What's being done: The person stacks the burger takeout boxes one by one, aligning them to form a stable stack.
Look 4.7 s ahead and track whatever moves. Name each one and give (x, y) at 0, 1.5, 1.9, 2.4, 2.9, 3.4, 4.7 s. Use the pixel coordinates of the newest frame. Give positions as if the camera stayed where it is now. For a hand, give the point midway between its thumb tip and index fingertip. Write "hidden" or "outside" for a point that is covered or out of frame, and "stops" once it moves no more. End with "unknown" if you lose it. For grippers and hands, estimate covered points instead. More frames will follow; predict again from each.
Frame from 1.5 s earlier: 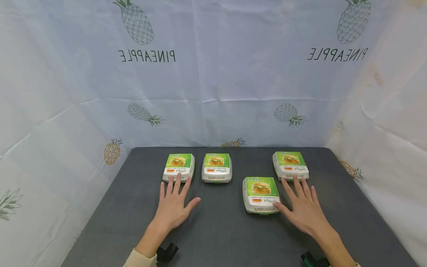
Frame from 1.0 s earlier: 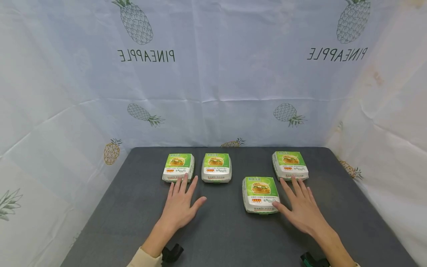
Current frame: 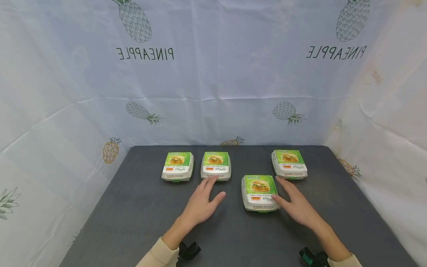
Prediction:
green and white burger box: (260, 193) (255, 193) (246, 195) (237, 199) stops
left hand: (221, 187) (246, 191) (236, 192) (226, 196) stops
right hand: (276, 187) (268, 189) (259, 190) (249, 194) (251, 194) (267, 181) (297, 157)

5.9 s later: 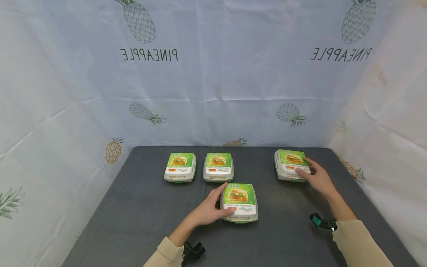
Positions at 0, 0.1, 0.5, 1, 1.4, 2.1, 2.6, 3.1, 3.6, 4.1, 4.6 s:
green and white burger box: (292, 165) (291, 165) (291, 165) (287, 165) (282, 169) (269, 177) (259, 183) (257, 186) (257, 186) (252, 183) (243, 184)
left hand: (230, 198) (230, 198) (230, 198) (230, 198) (230, 198) (230, 198) (229, 198) (231, 192) (247, 189) (241, 185) (230, 184)
right hand: (304, 163) (303, 163) (304, 164) (301, 165) (297, 169) (282, 177) (271, 183) (268, 185) (267, 185) (264, 185) (258, 188)

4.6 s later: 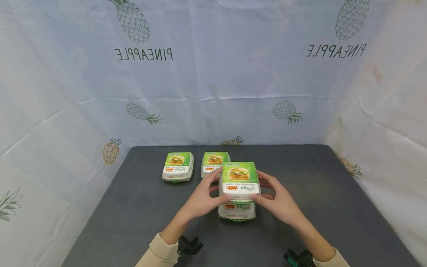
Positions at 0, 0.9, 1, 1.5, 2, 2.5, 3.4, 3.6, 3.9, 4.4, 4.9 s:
left hand: (227, 183) (225, 191) (225, 191) (224, 191) (224, 191) (218, 188) (208, 170) (210, 168) (213, 166) stops

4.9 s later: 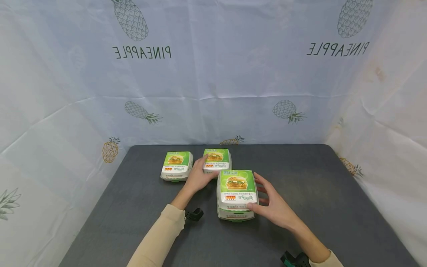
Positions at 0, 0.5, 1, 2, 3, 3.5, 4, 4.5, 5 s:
green and white burger box: (216, 162) (216, 156) (211, 148) (220, 151) (228, 167) (230, 168) (236, 169) (238, 174) (238, 176)
left hand: (213, 163) (212, 158) (206, 149) (213, 153) (222, 169) (224, 171) (224, 173) (226, 178) (227, 181)
right hand: (252, 190) (252, 190) (252, 190) (251, 190) (254, 182) (248, 175) (254, 171) (256, 177) (257, 179)

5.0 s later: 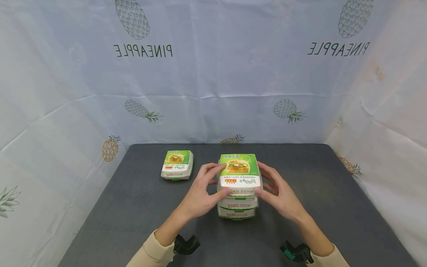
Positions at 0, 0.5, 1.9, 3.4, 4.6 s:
green and white burger box: (177, 164) (177, 164) (177, 164) (181, 163) (196, 147)
left hand: (229, 179) (229, 181) (176, 161) (175, 163) (189, 149)

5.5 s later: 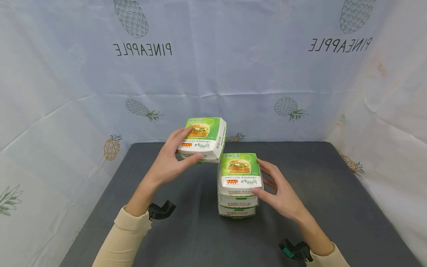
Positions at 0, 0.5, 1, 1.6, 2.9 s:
green and white burger box: (203, 139) (218, 146) (224, 148) (230, 151) (240, 157)
left hand: (196, 143) (211, 150) (217, 151) (223, 154) (226, 162)
right hand: (257, 176) (258, 175) (258, 167) (249, 158) (263, 161)

